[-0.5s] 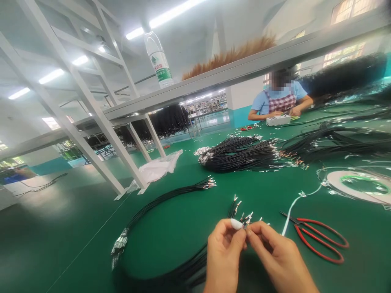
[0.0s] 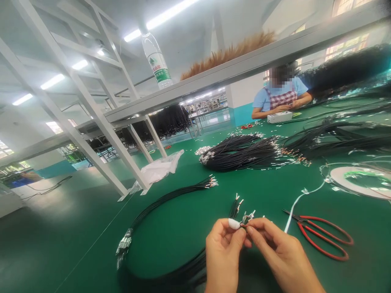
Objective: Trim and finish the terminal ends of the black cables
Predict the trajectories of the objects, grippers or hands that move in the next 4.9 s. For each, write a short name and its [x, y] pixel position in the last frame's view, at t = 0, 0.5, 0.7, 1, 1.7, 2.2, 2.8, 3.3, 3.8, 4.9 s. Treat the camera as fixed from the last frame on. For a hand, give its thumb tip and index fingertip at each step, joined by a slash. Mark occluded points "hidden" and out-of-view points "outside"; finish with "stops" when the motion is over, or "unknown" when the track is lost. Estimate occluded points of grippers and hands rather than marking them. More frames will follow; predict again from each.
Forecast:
black cable with terminals: [244, 227] [244, 228] [244, 228] [246, 228] [245, 228] [246, 228] [249, 232] [251, 239] [256, 255] [269, 254]
left hand: [247, 227]/[241, 229] [248, 226]/[244, 230] [248, 226]/[245, 229] [248, 227]/[246, 232] [248, 227]/[247, 233] [247, 226]/[249, 235] [248, 227]/[250, 241] [250, 232]/[253, 251] [254, 242]/[259, 263] [279, 265]/[259, 245]
right hand: [247, 230]/[244, 235] [248, 230]/[246, 238] [250, 231]/[247, 231] [250, 232]/[244, 232] [249, 231]/[255, 247] [249, 230]/[255, 246] [250, 230]/[256, 248] [254, 234]/[251, 239] [256, 243]/[256, 255] [267, 253]/[263, 259]

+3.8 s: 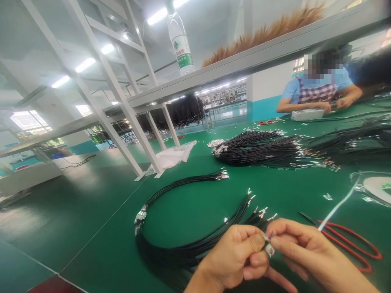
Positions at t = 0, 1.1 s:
black cable with terminals: [268, 244] [280, 246]
left hand: [268, 231]/[270, 251] [291, 257]/[270, 237]
right hand: [269, 233]/[266, 244] [278, 245]/[272, 250]

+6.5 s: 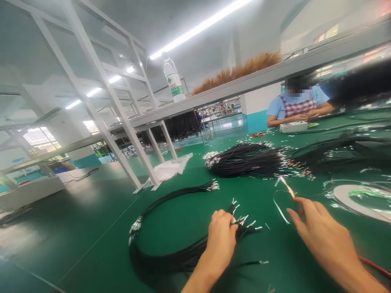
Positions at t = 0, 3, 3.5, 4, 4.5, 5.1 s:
red-handled scissors: [370, 265] [269, 238] [246, 237] [247, 239] stops
white tape strip: [283, 182] [259, 199] stops
black cable with terminals: [235, 221] [225, 215] [225, 214] [228, 216] stops
left hand: [234, 227]/[237, 229] [230, 219]/[229, 220] [228, 218]/[227, 219] [229, 221]/[229, 220] [228, 220]/[229, 222] [227, 218]/[228, 225]
right hand: [293, 211]/[293, 207] [257, 228]/[262, 229] [241, 234]/[248, 241] [241, 234]/[246, 242] [240, 235]/[244, 243] [240, 237]/[241, 237]

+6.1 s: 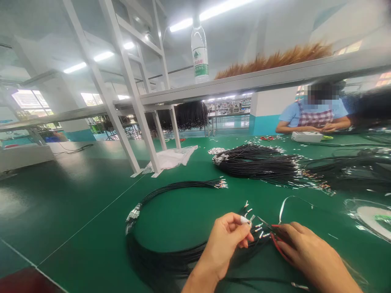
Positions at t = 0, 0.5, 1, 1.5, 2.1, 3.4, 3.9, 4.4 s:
red-handled scissors: [277, 242] [290, 228] [290, 228] [290, 228] hidden [281, 240] [294, 217] [294, 238]
white tape strip: [283, 205] [283, 205] [283, 205] [283, 205] [283, 205] [283, 205] [283, 205] [302, 217]
black cable with terminals: [250, 221] [259, 233] [259, 233] [260, 234] [264, 242] [286, 285] stops
black cable with terminals: hidden hidden hidden hidden hidden [254, 228] [257, 230] [264, 237]
left hand: [257, 225]/[250, 228] [263, 238]/[261, 239] [261, 234]/[259, 238] [258, 236]/[262, 244] [266, 248]/[264, 255] [254, 233]/[254, 230] [254, 235]/[253, 231] [260, 243]/[264, 240]
right hand: [276, 236]/[276, 237] [260, 229]/[258, 234] [261, 231]/[261, 235] [261, 233]/[262, 235] [268, 230]/[263, 232] [287, 240]/[285, 240] [293, 219]/[289, 218] [269, 230]/[274, 243]

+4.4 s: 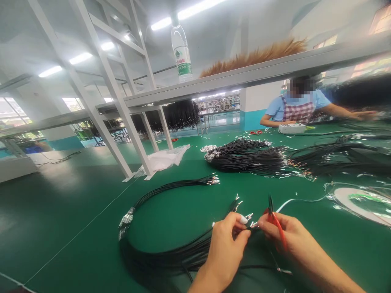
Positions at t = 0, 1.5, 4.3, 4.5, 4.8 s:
red-handled scissors: [277, 225] [273, 232] hidden [269, 262] [275, 258]
white tape strip: [285, 204] [282, 209] [275, 210] stops
left hand: [249, 233]/[252, 230] [258, 231]/[247, 221] [245, 234]/[244, 226] [244, 234]/[246, 228] [242, 224]/[242, 223]

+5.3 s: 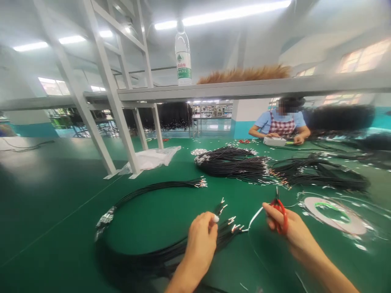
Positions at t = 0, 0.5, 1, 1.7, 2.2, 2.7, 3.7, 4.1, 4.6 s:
red-handled scissors: [280, 214] [256, 230] [255, 231] [257, 233] [256, 234] [258, 233] [263, 234] [255, 241] [250, 248]
white tape strip: [255, 216] [262, 209] [264, 211] [263, 211] [264, 210] [264, 210] [267, 208] [258, 214] [255, 216]
black cable with terminals: hidden [230, 236] [238, 235] [236, 230] [235, 235] [237, 231] [238, 231] [228, 221] [228, 221]
left hand: [212, 226]/[218, 225] [228, 241]/[228, 238] [234, 241]/[237, 238] [237, 231]/[235, 233] [241, 232]/[235, 245] [238, 229]/[235, 235] [239, 233]/[236, 240] [226, 220]/[227, 226] [226, 220]/[227, 225]
right hand: [261, 202]/[273, 223] [240, 224]/[246, 234] [235, 226]/[239, 236] [237, 224]/[235, 228] [236, 226]/[238, 236] [237, 226]/[237, 234] [241, 225]/[242, 236] [236, 229]/[241, 255] [230, 248]/[244, 260]

